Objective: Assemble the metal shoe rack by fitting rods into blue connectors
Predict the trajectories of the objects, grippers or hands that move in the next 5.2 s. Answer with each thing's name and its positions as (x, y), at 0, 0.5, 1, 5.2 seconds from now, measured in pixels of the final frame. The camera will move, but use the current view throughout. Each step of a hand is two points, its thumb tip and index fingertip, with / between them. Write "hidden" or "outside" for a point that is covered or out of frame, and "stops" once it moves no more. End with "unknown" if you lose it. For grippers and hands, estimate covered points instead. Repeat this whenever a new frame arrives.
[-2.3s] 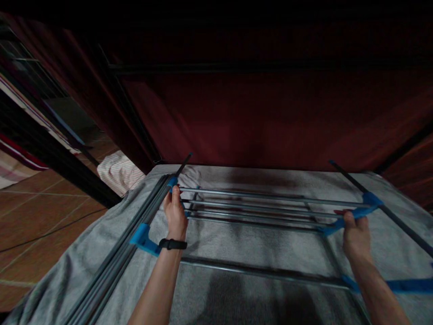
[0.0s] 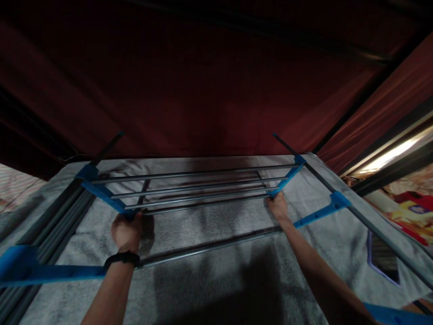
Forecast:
metal shoe rack with blue connectors: (210, 202) (215, 201) hidden (216, 190)
right hand: (269, 199)/(272, 195) (268, 202)/(271, 200) (267, 213)/(266, 204) (322, 201)/(309, 200)

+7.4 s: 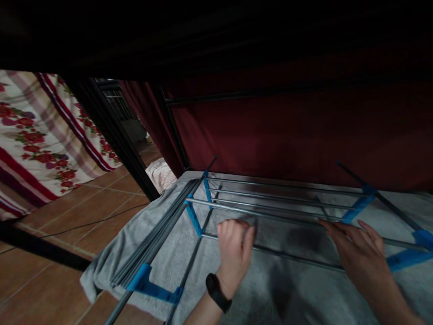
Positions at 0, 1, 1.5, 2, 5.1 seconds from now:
metal shoe rack with blue connectors: (267, 206) (271, 210) (271, 210) (274, 208) (263, 219)
gray metal rod: (274, 217) (264, 216) (265, 217) (265, 218) (269, 215)
left hand: (246, 227)/(247, 227) (195, 201)/(196, 201) (194, 203)/(195, 199) (195, 205)/(192, 195) unknown
right hand: (339, 241)/(319, 223) (313, 238)/(296, 224) (204, 205)/(194, 197) (209, 210)/(195, 201) (364, 270)/(368, 260)

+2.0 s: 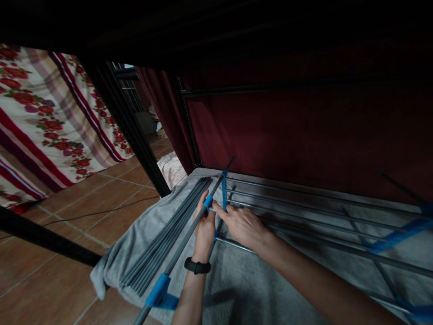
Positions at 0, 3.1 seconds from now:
metal shoe rack with blue connectors: (291, 215) (278, 225)
right hand: (229, 216)/(214, 204) (413, 304)/(414, 291)

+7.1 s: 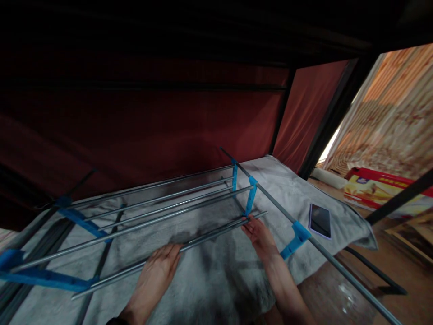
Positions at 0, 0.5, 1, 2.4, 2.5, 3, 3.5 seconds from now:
metal shoe rack with blue connectors: (186, 209) (186, 209) (186, 209) (186, 209) (186, 209) (186, 209) (177, 216)
gray metal rod: (183, 246) (177, 251) (178, 245) (178, 237) (179, 237) (175, 235) (181, 234)
left hand: (177, 254)/(183, 249) (163, 267)/(169, 257) (161, 263)/(169, 251) (167, 246)/(174, 237) (167, 246)/(174, 236) (104, 274)/(111, 265) (11, 274)/(51, 278)
right hand: (250, 217)/(250, 218) (234, 208)/(234, 209) (235, 208)/(236, 208) (238, 228)/(236, 210) (219, 235)/(213, 221) (207, 229)/(190, 228) (208, 230)/(189, 226)

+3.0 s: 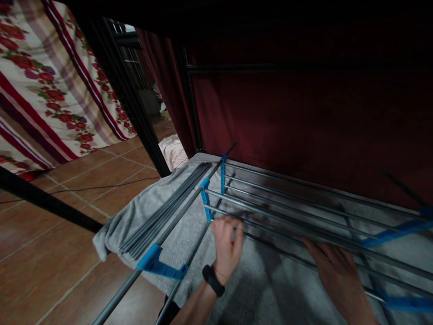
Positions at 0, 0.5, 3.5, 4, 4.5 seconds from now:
metal shoe rack with blue connectors: (281, 212) (276, 210) hidden (277, 212) (292, 213)
gray metal rod: (288, 236) (282, 234) (280, 235) (282, 236) (278, 230)
left hand: (237, 224)/(240, 220) (201, 184)/(209, 199) unknown
right hand: (322, 259)/(302, 240) (322, 261)/(302, 237) (216, 205)/(210, 195) (215, 204)/(209, 195) (304, 267)/(294, 252)

